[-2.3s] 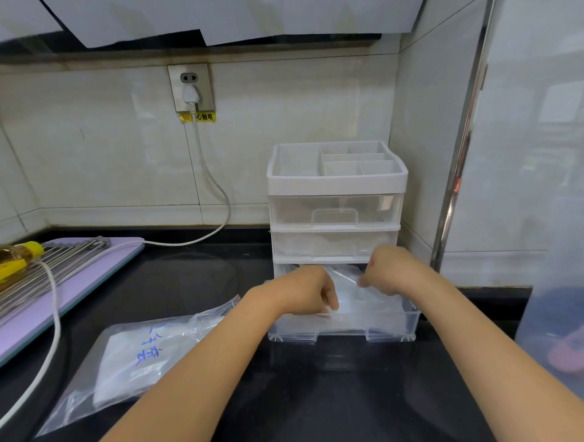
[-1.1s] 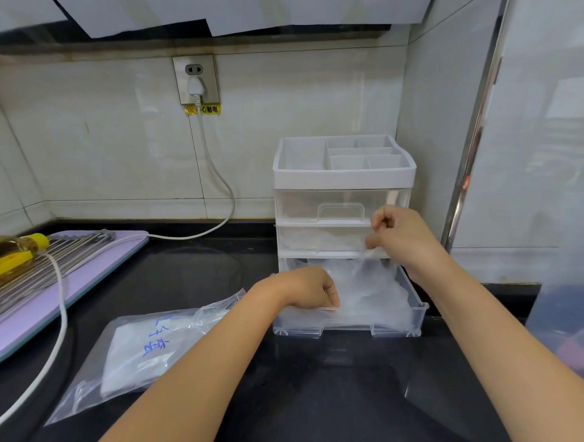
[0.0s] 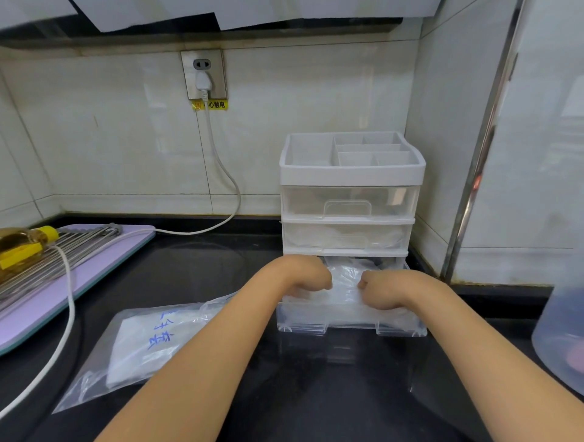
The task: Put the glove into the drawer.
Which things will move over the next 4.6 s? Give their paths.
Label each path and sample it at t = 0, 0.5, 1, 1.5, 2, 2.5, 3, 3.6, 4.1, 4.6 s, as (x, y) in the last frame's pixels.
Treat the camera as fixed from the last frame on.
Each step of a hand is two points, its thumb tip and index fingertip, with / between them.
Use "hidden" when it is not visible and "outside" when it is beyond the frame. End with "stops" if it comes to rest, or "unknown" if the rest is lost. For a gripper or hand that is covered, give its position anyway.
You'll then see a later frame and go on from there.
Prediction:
clear zip bag with blue writing: (162, 342) (162, 342) (176, 348) (169, 361) (168, 377) (175, 378) (154, 350) (209, 327) stops
clear disposable plastic glove: hidden hidden hidden hidden (233, 351) (226, 327) (293, 253) (371, 239) (351, 266) (361, 278)
left hand: (328, 277)/(319, 271) (316, 247)/(307, 263) (233, 301)/(209, 306) (231, 301)/(230, 305) (243, 330)/(250, 332) (228, 362)/(225, 345) (236, 279)/(251, 273) (335, 251)/(334, 255) (298, 233)/(284, 222) (381, 293)/(353, 301)
right hand: (371, 290)/(364, 289) (363, 261)/(374, 272) (241, 324)/(228, 304) (228, 344)/(224, 329) (243, 353)/(230, 356) (260, 286)/(241, 289) (334, 203)/(327, 199) (406, 195)/(420, 200) (410, 263)/(391, 270) (406, 276)/(388, 280)

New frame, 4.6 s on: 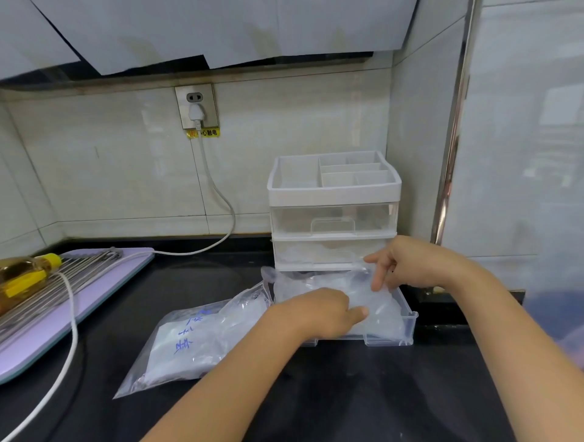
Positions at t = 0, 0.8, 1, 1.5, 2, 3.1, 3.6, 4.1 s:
clear zip bag with blue writing: (196, 342) (196, 342) (196, 342) (196, 342) (196, 342) (177, 379) (175, 390) (176, 391)
clear disposable plastic glove: (342, 292) (333, 290) (334, 299) (324, 313) stops
left hand: (365, 304)/(342, 313) (318, 310)/(319, 315) (320, 306)/(318, 318) (328, 273)/(324, 281) (255, 303)/(241, 289) (228, 329)/(251, 325) (229, 369)/(256, 340) (228, 376)/(251, 338)
right hand: (389, 287)/(372, 292) (339, 311)/(320, 308) (353, 305)/(350, 308) (362, 288)/(363, 295) (285, 280)/(279, 287) (248, 338)/(240, 332) (252, 350)/(248, 357) (241, 361)/(237, 360)

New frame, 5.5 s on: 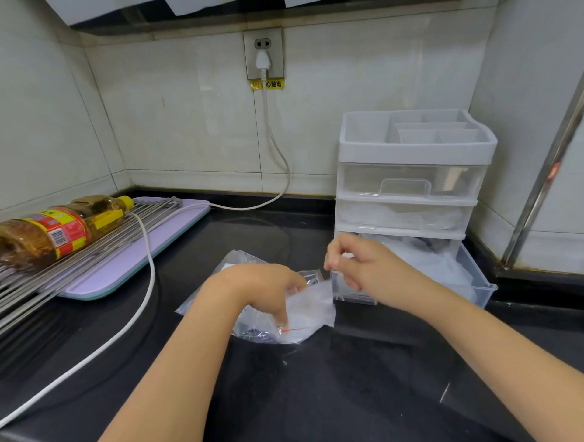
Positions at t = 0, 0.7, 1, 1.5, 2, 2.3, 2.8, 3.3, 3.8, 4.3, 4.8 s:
clear zip bag with blue writing: (254, 319) (275, 299) (278, 301) (292, 282) (292, 282) (292, 282) (292, 282) (292, 282) (292, 282) (292, 282) (277, 300)
clear disposable plastic glove: (312, 303) (316, 278) (321, 280) (393, 234) (435, 223) (412, 230) (387, 268) (391, 272) (390, 266) (391, 263) (400, 265)
left hand: (288, 326)/(304, 297) (323, 265)/(317, 268) (320, 283)/(329, 274) (320, 221)/(334, 206) (398, 220)/(397, 219) (369, 197)/(362, 209) (373, 221)/(359, 232) (397, 246)/(386, 255) (391, 240)/(368, 241) (388, 234)/(376, 243) (303, 268)/(288, 254)
right hand: (328, 256)/(332, 266) (319, 275)/(311, 260) (328, 257)/(328, 264) (417, 149)/(417, 152) (475, 132)/(479, 140) (486, 162)/(496, 164) (425, 255)/(389, 251) (407, 268)/(396, 272) (412, 262)/(410, 276) (422, 252)/(430, 261) (326, 270)/(309, 272)

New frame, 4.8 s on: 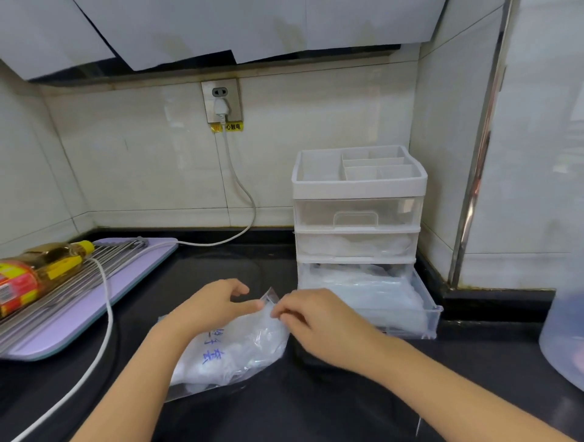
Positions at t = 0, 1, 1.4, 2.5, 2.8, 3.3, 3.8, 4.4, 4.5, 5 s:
clear zip bag with blue writing: (221, 349) (203, 370) (211, 367) (200, 344) stops
clear disposable plastic glove: hidden hidden (250, 341) (357, 253) (366, 281) (377, 284) (361, 288) (360, 291) (359, 291) (353, 296)
left hand: (263, 305)/(251, 291) (258, 330)/(270, 328) (256, 358)/(278, 330) (340, 254)/(328, 267) (350, 265)/(333, 264) (361, 287)/(369, 291) (360, 301)/(363, 308) (338, 290)/(332, 292) (338, 293)/(333, 293) (331, 251)/(316, 267)
right hand: (280, 308)/(265, 311) (233, 366)/(234, 362) (258, 328)/(252, 337) (404, 217)/(393, 225) (395, 242)/(405, 261) (398, 255)/(408, 273) (367, 289)/(353, 294) (386, 289)/(382, 295) (384, 290)/(381, 298) (380, 248)/(387, 269)

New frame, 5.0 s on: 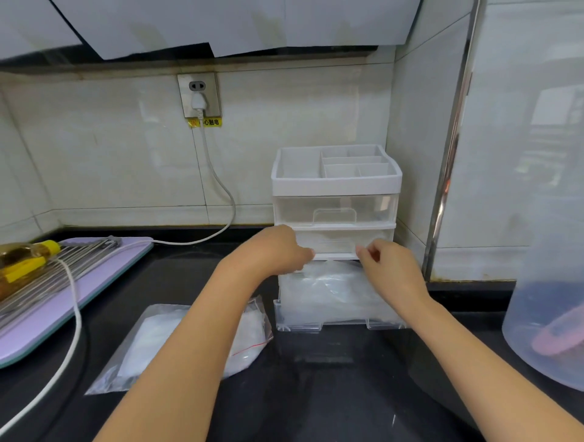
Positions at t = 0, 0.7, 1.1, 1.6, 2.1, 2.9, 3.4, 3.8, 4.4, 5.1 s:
clear zip bag with blue writing: (173, 344) (195, 352) (194, 360) (195, 362) (192, 361) (176, 344) stops
clear disposable plastic glove: hidden hidden hidden (222, 339) (280, 307) (345, 274) (338, 267) (342, 280) (332, 285) (332, 282)
left hand: (311, 247)/(296, 264) (233, 328)/(239, 321) (239, 363)/(258, 325) (235, 366)/(254, 328) (237, 365)/(255, 327) (319, 257)/(314, 265) (321, 234)/(315, 243) (342, 265)/(352, 267) (324, 296)/(336, 293) (334, 296)/(323, 295)
right hand: (359, 244)/(366, 264) (238, 335)/(234, 323) (240, 344)/(237, 353) (245, 328)/(247, 341) (338, 248)/(338, 256) (378, 218)/(365, 216) (367, 255)/(384, 243) (367, 254)/(376, 235) (336, 273)/(324, 283) (356, 291)/(356, 288)

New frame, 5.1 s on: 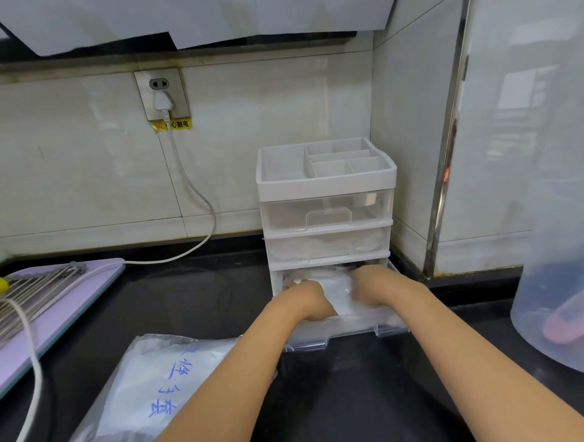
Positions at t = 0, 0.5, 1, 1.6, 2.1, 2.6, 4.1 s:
clear zip bag with blue writing: (164, 387) (164, 387) (164, 387) (193, 395) (180, 406) (185, 409) (183, 388)
clear disposable plastic glove: hidden hidden hidden hidden hidden (235, 361) (358, 211)
left hand: (335, 303)/(323, 303) (324, 295)/(292, 265) (327, 279)/(311, 281) (240, 329)/(231, 335) (232, 357)/(242, 349) (218, 370)/(236, 364) (290, 210)/(304, 209)
right hand: (357, 294)/(355, 290) (352, 296)/(343, 298) (351, 280)/(354, 288) (244, 353)/(244, 357) (218, 400)/(210, 377) (238, 319)/(229, 331) (407, 210)/(432, 210)

